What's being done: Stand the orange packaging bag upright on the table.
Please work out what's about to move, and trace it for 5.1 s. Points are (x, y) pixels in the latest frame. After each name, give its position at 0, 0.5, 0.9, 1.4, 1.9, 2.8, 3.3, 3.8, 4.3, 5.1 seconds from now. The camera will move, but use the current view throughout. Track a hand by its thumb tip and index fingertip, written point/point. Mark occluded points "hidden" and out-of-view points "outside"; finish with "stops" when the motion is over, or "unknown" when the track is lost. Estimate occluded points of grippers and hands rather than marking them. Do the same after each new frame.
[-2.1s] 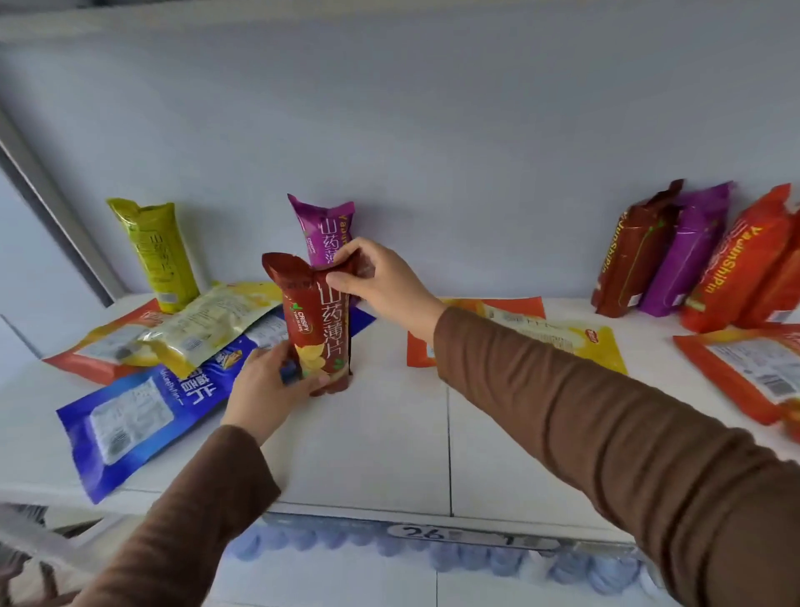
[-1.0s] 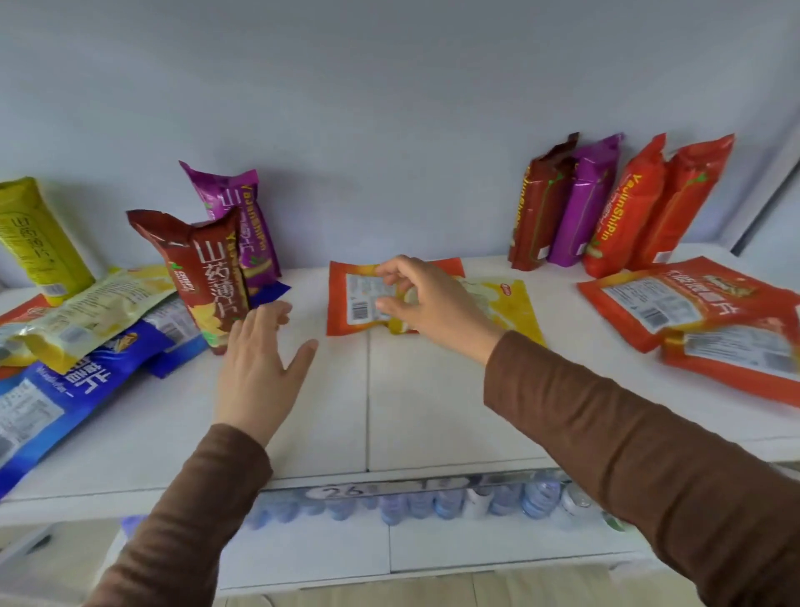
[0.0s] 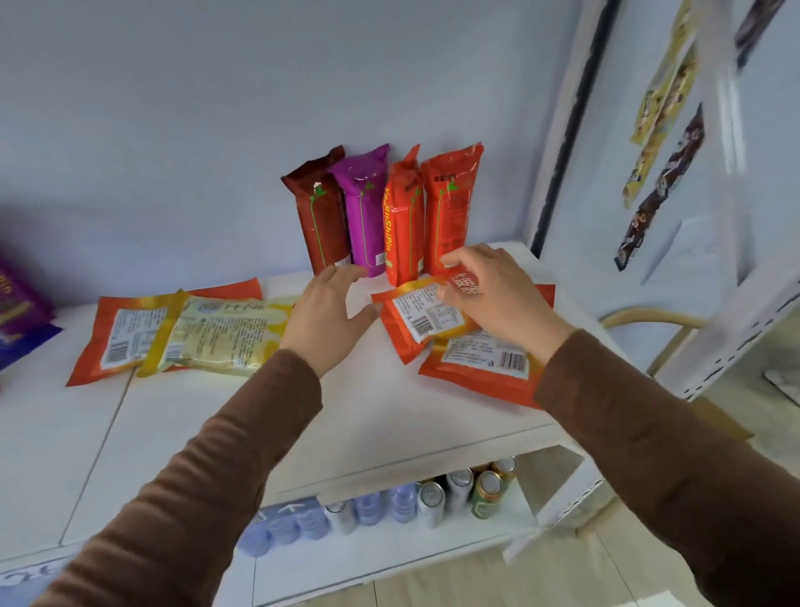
orange-red yam chip bag: (402, 219) (401, 217) (377, 195) (379, 210) (395, 230) (420, 257) (353, 284) outside outside outside
left hand: (379, 306)/(367, 276) (423, 236)/(384, 229) (402, 208)/(372, 195) (386, 246)/(363, 234) (383, 264)/(404, 264) (429, 290)/(407, 280) (350, 339)/(347, 319) outside outside outside
right hand: (439, 287)/(441, 259) (422, 192)/(401, 160) (391, 178)/(402, 108) (387, 178)/(381, 174) (428, 174)/(383, 210) (450, 187)/(428, 222) (377, 221)/(361, 238) outside outside outside

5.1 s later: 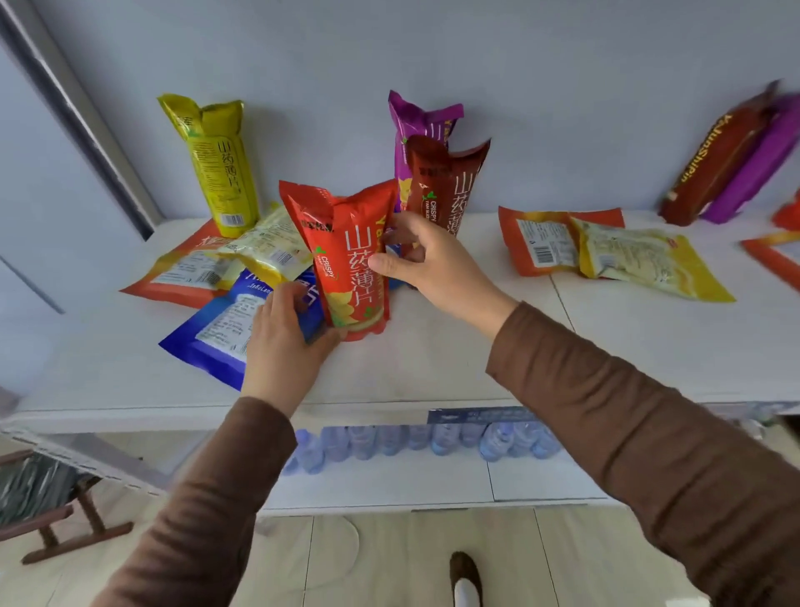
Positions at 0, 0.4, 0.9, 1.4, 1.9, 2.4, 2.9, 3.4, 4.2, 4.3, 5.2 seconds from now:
orange-red yam chip bag: (346, 259) (331, 270) stops
orange-red yam chip bag: (790, 213) (790, 213) (790, 213) (790, 213) (790, 213) outside outside outside outside outside outside
left hand: (346, 327)/(309, 300) (416, 351)/(404, 333) (716, 357)/(694, 329) outside/(787, 273) outside outside outside outside outside outside outside
right hand: (365, 258)/(377, 226) (495, 299)/(499, 269) (795, 370)/(789, 328) outside outside outside outside outside outside outside outside

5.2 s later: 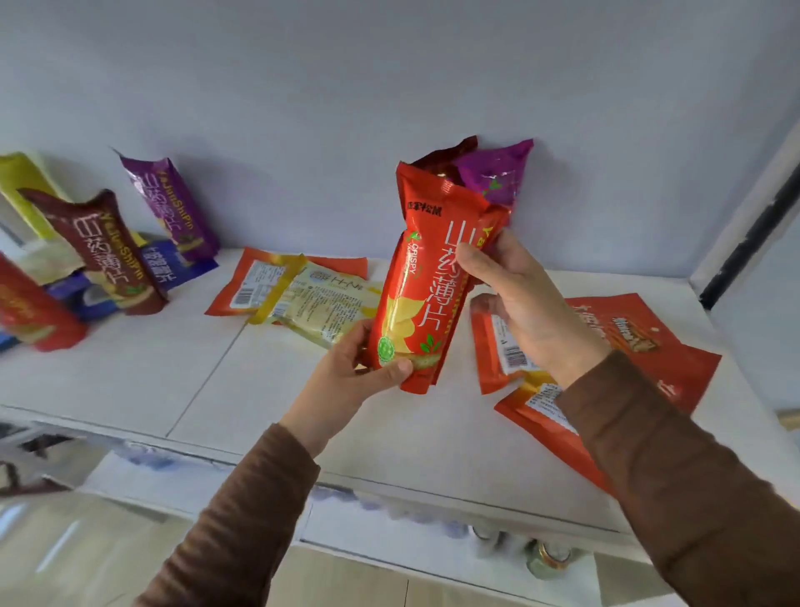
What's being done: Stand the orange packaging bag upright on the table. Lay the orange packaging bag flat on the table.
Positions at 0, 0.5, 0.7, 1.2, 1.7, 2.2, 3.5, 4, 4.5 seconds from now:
orange-red yam chip bag: (431, 275) (140, 300) (85, 296) (50, 286) stops
flat orange potato chip pouch: (550, 338) (550, 338) (550, 338) (550, 338) (550, 338) (550, 338) (550, 338) (562, 338) (561, 322)
left hand: (415, 356)/(396, 323) (144, 379)/(145, 345) (102, 366)/(99, 336) (88, 338)/(75, 323) (51, 358)/(48, 341) (79, 388)/(95, 360) (505, 399)/(491, 362) (547, 359)/(525, 292) (532, 338)/(528, 319)
right hand: (462, 249)/(458, 235) (128, 270)/(146, 261) (69, 269)/(93, 260) (16, 247)/(59, 245) (38, 260)/(75, 258) (144, 409)/(181, 373) (589, 426)/(617, 390) (637, 348)/(667, 315) (668, 291)/(708, 251)

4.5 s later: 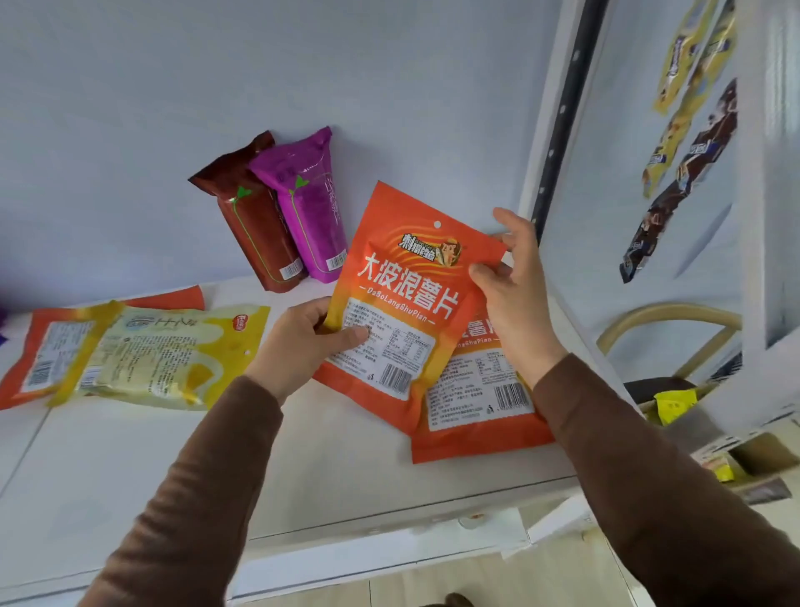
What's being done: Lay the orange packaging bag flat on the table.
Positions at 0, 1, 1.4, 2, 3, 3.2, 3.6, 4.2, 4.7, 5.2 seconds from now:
flat orange potato chip pouch: (406, 304) (400, 248) (397, 279) (281, 328) outside outside outside outside stops
left hand: (367, 334)/(363, 314) (333, 314)/(338, 273) (323, 327)/(339, 300) (188, 412)/(207, 399) outside outside outside outside outside outside
right hand: (471, 258)/(492, 214) (417, 249)/(393, 246) (417, 246)/(407, 253) (278, 297)/(280, 302) outside outside outside outside outside outside

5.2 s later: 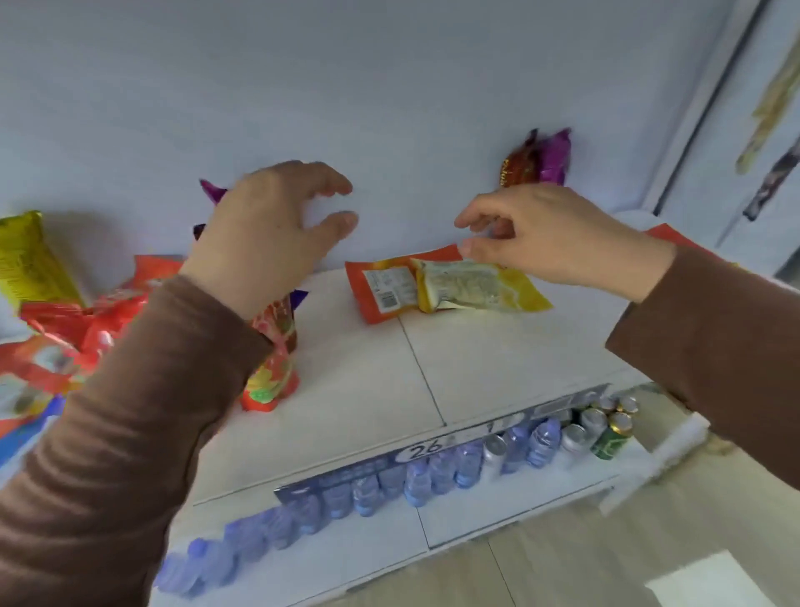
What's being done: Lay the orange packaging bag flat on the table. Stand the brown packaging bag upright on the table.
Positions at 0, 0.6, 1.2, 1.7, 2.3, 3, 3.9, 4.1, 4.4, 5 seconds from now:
brown yam chip bag: (519, 165) (519, 165) (519, 165) (524, 180) (595, 187) (578, 219) (567, 221) (507, 236) (370, 282) (265, 293)
left hand: (348, 207)/(349, 186) (546, 232)/(536, 218) (530, 198)/(490, 178) (539, 173)/(517, 160) (623, 231)/(573, 200) (565, 252)/(567, 208) (589, 256)/(551, 258) (530, 286)/(488, 277) (400, 340)/(360, 330) (300, 343)/(268, 345)
right hand: (458, 247)/(458, 226) (607, 243)/(597, 222) (549, 169)/(549, 133) (544, 149)/(543, 110) (613, 146)/(596, 150) (611, 184)/(588, 206) (609, 172)/(576, 184) (551, 186)/(533, 198) (404, 234)/(391, 222) (273, 260)/(277, 239)

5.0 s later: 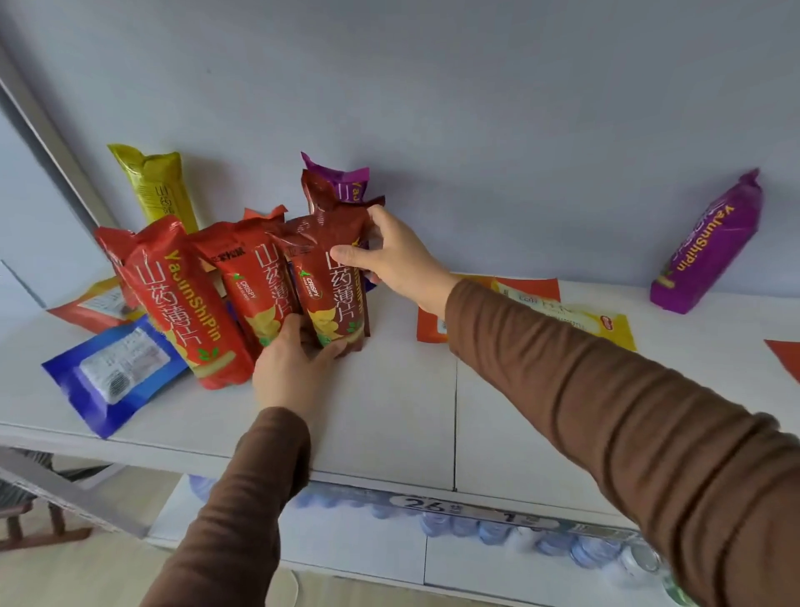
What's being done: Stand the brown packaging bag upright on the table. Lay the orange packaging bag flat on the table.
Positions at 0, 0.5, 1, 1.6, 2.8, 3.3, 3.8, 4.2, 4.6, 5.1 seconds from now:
flat orange potato chip pouch: (788, 357) (788, 357) (788, 357) (788, 357) (737, 351) (613, 315) (573, 313) (554, 287) (563, 313) (439, 362)
left hand: (342, 338)/(313, 330) (326, 351)/(308, 350) (454, 352)/(443, 330) (791, 402)/(759, 371) outside/(796, 337) (669, 360)/(633, 294) (591, 371)/(596, 317) (574, 319)/(570, 305) (570, 332)/(554, 314) (412, 384)/(397, 377)
right hand: (332, 250)/(346, 229) (356, 263)/(365, 247) (543, 367)/(548, 330) outside outside (704, 328)/(685, 317) (637, 306)/(617, 299) (659, 293)/(661, 268) (662, 296)/(639, 287) (534, 308)/(532, 298)

